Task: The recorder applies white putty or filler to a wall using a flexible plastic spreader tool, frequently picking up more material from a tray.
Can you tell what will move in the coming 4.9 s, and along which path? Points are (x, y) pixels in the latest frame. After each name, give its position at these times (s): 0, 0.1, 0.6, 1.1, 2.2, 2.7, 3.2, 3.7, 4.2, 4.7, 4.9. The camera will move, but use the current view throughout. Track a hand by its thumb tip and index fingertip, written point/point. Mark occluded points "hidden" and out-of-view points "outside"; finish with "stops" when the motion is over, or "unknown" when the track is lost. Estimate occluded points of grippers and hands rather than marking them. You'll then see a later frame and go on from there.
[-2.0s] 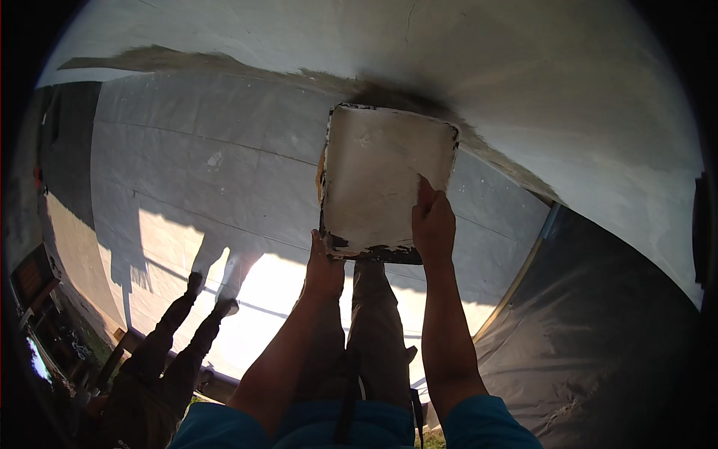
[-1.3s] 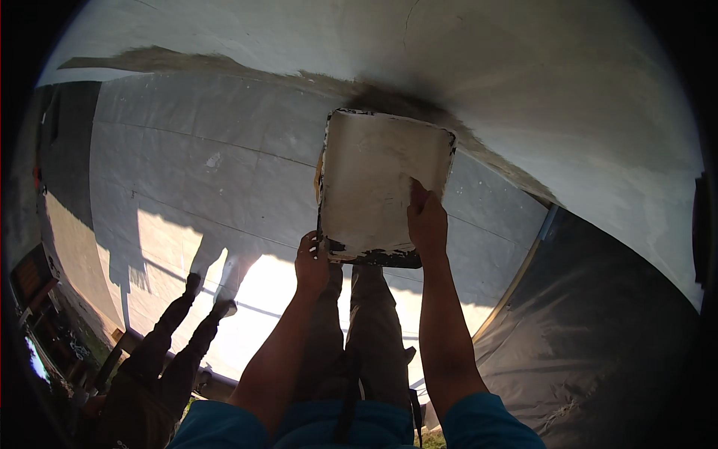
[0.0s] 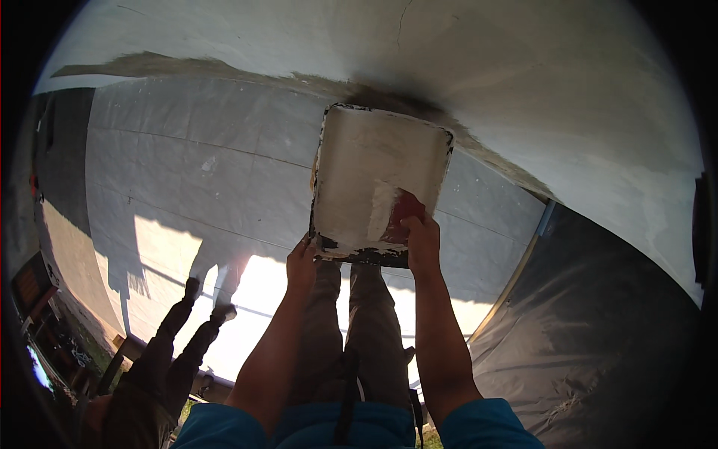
red plastic putty spreader: (398, 216) (397, 217) (412, 231) (415, 260) hidden hidden hidden hidden hidden hidden hidden
black rectangular tray of white putty: (379, 184) (378, 184) (408, 183) (408, 183) (408, 183) hidden hidden hidden hidden hidden hidden
left hand: (312, 243)/(313, 233) (309, 243)/(311, 234) (283, 258)/(277, 252) (277, 270)/(282, 262) (597, 272)/(594, 252) unknown
right hand: (403, 221)/(403, 210) (409, 223)/(405, 212) (428, 236)/(423, 225) (432, 269)/(424, 242) unknown

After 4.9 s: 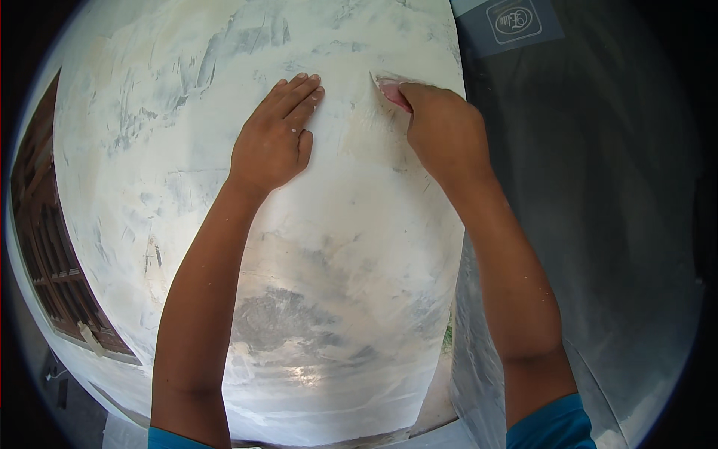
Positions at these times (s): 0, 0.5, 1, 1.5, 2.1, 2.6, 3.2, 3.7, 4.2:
red plastic putty spreader: (392, 92) (380, 74) (395, 57) (394, 141) (398, 153) (389, 253) (417, 254) (381, 45) (380, 234)
right hand: (418, 116)/(408, 110) (410, 95)/(405, 96) (419, 92)/(402, 77) (417, 156)/(409, 151) (426, 172)/(406, 146) (388, 263)/(380, 244) (420, 269)/(412, 248) (402, 58)/(395, 51) (380, 247)/(372, 229)

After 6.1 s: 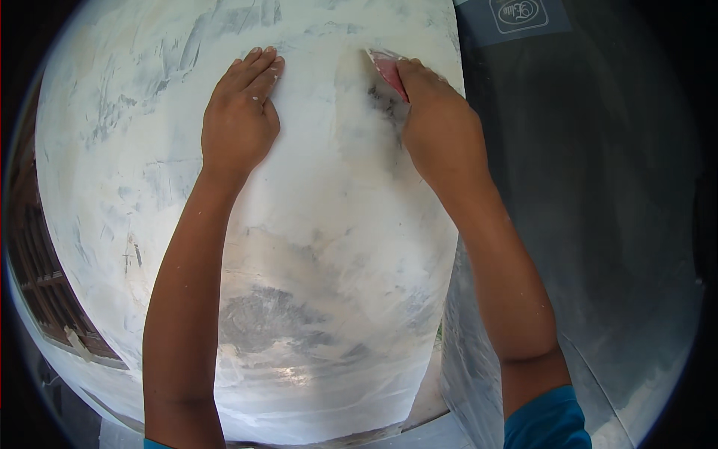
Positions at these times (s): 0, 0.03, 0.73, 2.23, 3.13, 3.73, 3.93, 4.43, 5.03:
red plastic putty spreader: (388, 72) (393, 84) (425, 86) (429, 203) (397, 147) (408, 279) (418, 255) (420, 225) (436, 131)
left hand: (248, 91)/(280, 58) (247, 92)/(279, 58) (248, 93)/(273, 63) (249, 92)/(277, 61) (244, 93)/(276, 59) (205, 209)/(164, 160) (127, 228)/(94, 191) (129, 220)/(92, 172) (121, 166)/(86, 138)
right hand: (422, 102)/(411, 73) (410, 109)/(403, 77) (457, 115)/(430, 90) (451, 211)/(438, 191) (423, 169)/(412, 147) (423, 293)/(411, 269) (438, 274)/(425, 249) (443, 251)/(434, 223) (462, 153)/(448, 130)

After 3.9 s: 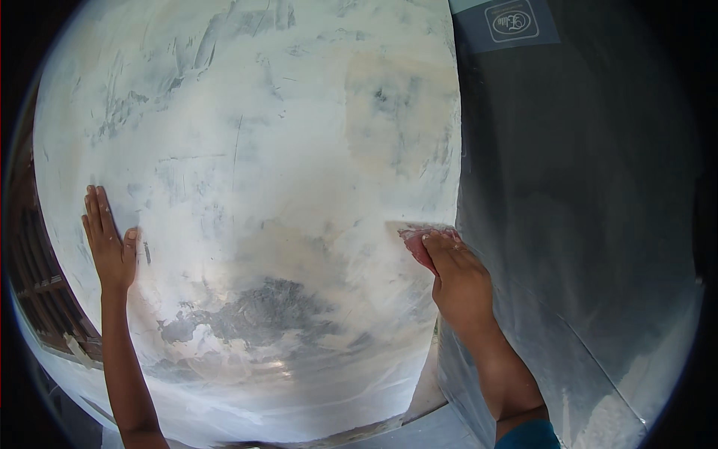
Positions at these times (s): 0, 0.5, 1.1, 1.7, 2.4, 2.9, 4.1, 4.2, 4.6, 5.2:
red plastic putty spreader: (424, 245) (427, 217) (442, 133) (389, 201) (359, 172) (371, 135) (384, 136) (379, 163) (359, 100) (393, 121)
left hand: (135, 223)/(101, 186) (138, 214)/(100, 166) (129, 160)/(93, 131) (131, 164)/(104, 127) (132, 167)/(103, 132) (122, 169)/(103, 133) stops
right hand: (442, 262)/(430, 239) (448, 240)/(440, 215) (465, 152)/(453, 131) (398, 219)/(388, 192) (391, 170)/(372, 145) (383, 171)/(370, 131) (406, 148)/(393, 121) (414, 161)/(395, 136) (384, 114)/(367, 93) (411, 144)/(396, 111)

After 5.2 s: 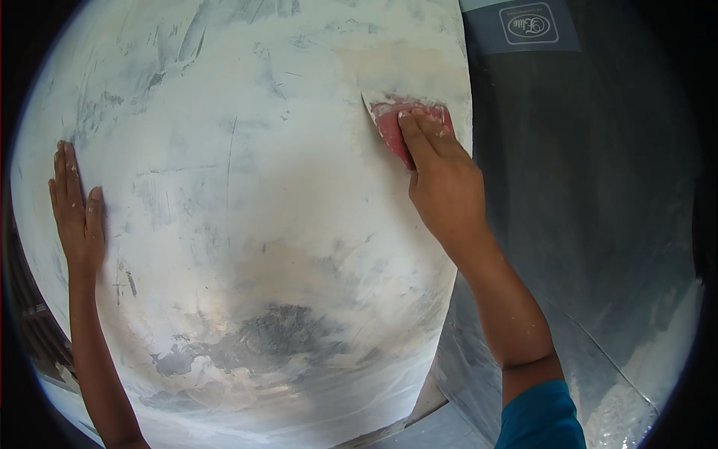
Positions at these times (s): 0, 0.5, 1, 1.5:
red plastic putty spreader: (406, 125) (417, 78) (386, 218) (401, 170)
right hand: (425, 150)/(409, 114) (451, 110)/(436, 85) (425, 226)/(410, 195) (403, 202)/(401, 164)

